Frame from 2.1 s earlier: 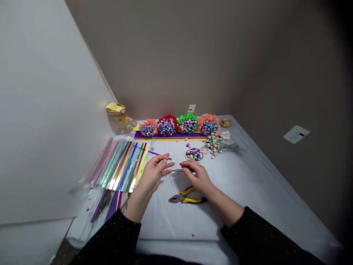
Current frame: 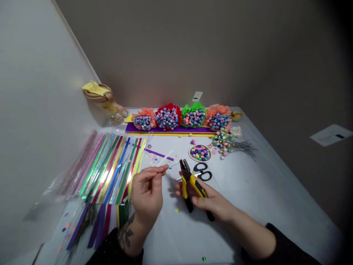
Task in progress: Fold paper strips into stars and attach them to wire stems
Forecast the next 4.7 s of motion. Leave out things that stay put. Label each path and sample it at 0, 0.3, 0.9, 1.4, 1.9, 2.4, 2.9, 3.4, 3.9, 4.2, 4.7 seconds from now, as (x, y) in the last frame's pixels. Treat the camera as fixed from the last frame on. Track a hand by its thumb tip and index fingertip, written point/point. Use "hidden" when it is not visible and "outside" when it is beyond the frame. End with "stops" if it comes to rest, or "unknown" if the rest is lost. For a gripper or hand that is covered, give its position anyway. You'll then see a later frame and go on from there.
yellow-handled pliers: (192, 185) (192, 185) (192, 185) (200, 175) (200, 176) (187, 187) (197, 209) (199, 180) (192, 184) (189, 184) (187, 184)
thin wire stem: (171, 166) (172, 166) (172, 165) (170, 166) (160, 161) (167, 173) (180, 193) (168, 165) (170, 168) stops
left hand: (157, 174)/(155, 175) (159, 174)/(157, 175) (160, 174)/(157, 174) (160, 168)/(150, 163) (152, 159)/(150, 156) (140, 165)/(150, 160) (186, 186)/(184, 195) (163, 170)/(167, 167) (166, 175)/(170, 170) stops
right hand: (193, 201)/(182, 182) (193, 200)/(181, 183) (192, 200)/(182, 183) (194, 186)/(193, 176) (195, 187)/(191, 175) (190, 203)/(176, 180) (200, 227)/(181, 206) (197, 201)/(186, 173) (190, 198)/(188, 193) (189, 198)/(186, 193) (189, 199)/(184, 193)

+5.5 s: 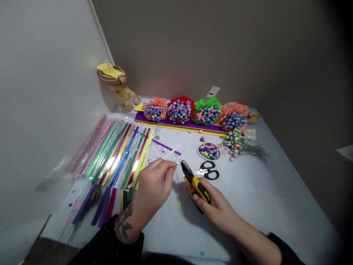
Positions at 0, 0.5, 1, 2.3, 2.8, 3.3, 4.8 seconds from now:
yellow-handled pliers: (194, 184) (197, 189) (208, 180) (202, 181) (202, 185) (211, 175) (188, 199)
thin wire stem: (178, 164) (179, 163) (185, 170) (185, 173) (184, 174) (176, 162) (250, 153)
left hand: (173, 168)/(176, 168) (172, 167)/(177, 166) (175, 172)/(180, 169) (177, 176)/(183, 173) (176, 178)/(183, 175) (173, 165)/(174, 165) (214, 200)/(206, 178)
right hand: (193, 196)/(191, 194) (207, 206)/(194, 193) (209, 191)/(199, 176) (205, 190)/(195, 178) (205, 192)/(194, 184) (203, 185)/(198, 180) (258, 157)/(248, 155)

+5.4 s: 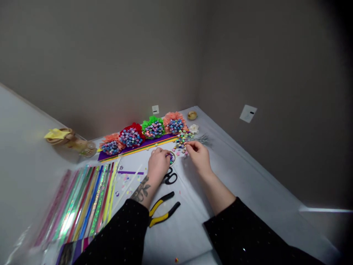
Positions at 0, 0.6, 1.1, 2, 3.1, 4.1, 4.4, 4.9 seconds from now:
thin wire stem: (185, 145) (193, 141) (152, 181) (147, 183) (147, 186) stops
left hand: (169, 156)/(171, 155) (173, 155)/(174, 156) (144, 177)/(143, 175) (142, 183)/(145, 182) (142, 183)/(145, 181) (144, 184)/(147, 182) (145, 185)/(147, 181) (142, 185)/(144, 184)
right hand: (188, 146)/(186, 145) (197, 142)/(195, 142) (156, 177)/(154, 174) (147, 188)/(150, 189) (148, 188)/(150, 191) (150, 190)/(150, 193) (150, 189)/(150, 195) (146, 188)/(147, 192)

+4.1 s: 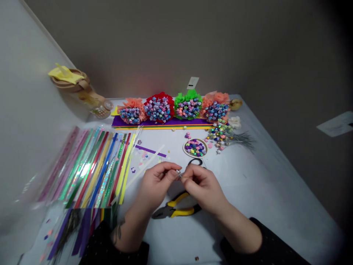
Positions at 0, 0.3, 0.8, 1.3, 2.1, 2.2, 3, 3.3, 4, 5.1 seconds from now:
thin wire stem: (181, 176) (183, 175) (182, 175) (183, 177) (182, 176) (180, 175) (182, 169) (182, 169) (188, 165) (232, 144)
small shiny paper star: (179, 172) (179, 171) (179, 173) (181, 175) (180, 174) (176, 171) (173, 168) (180, 168) (186, 163) (218, 150)
left hand: (176, 171)/(179, 169) (177, 172)/(179, 168) (177, 173)/(178, 172) (178, 176)/(180, 175) (178, 175)/(179, 174) (175, 173)/(176, 171) (167, 165)/(169, 168) (176, 171)/(177, 174) (174, 170)/(175, 175) (179, 204)/(186, 206)
right hand: (185, 181)/(186, 186) (186, 180)/(187, 187) (182, 178)/(183, 183) (183, 178)/(184, 184) (183, 178)/(184, 182) (181, 179)/(183, 182) (180, 175)/(178, 163) (181, 171)/(179, 166) (191, 164)/(189, 159) (236, 150)/(233, 147)

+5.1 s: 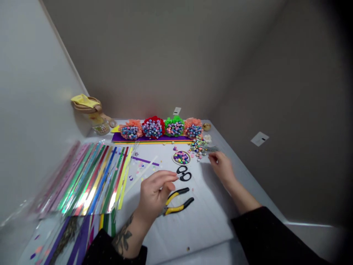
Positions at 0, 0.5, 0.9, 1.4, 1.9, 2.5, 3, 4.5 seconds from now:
yellow-handled pliers: (175, 205) (175, 205) (175, 205) (169, 209) (183, 188) (178, 177) (178, 178) (179, 182)
thin wire stem: hidden (160, 190) (160, 190) (160, 190) (160, 180) (159, 164) stops
right hand: (210, 158)/(209, 156) (204, 177)/(210, 189) (191, 175)/(192, 176) (182, 229)/(176, 210) (192, 200)/(190, 196) (179, 189)/(173, 184) (178, 190)/(172, 186) (182, 196)/(172, 194)

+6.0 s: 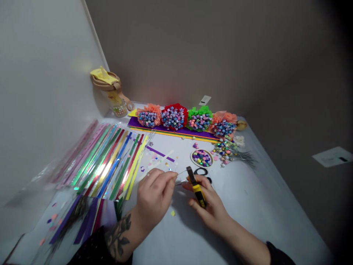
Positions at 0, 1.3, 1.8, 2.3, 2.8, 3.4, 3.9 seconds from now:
yellow-handled pliers: (196, 188) (202, 188) (181, 207) (201, 218) stops
thin wire stem: (181, 173) (185, 179) (166, 170) (190, 196) (200, 189) (201, 184) (196, 185)
left hand: (172, 178)/(177, 176) (179, 184)/(176, 186) (166, 168)/(161, 166) (185, 186)/(182, 184) (194, 190)/(185, 183) (194, 191)/(189, 178) (189, 189)/(184, 194)
right hand: (190, 200)/(184, 187) (198, 197)/(192, 184) (186, 224)/(185, 213) (196, 211)/(192, 214) (211, 200)/(207, 202) (218, 182)/(213, 181) (209, 184)/(209, 183)

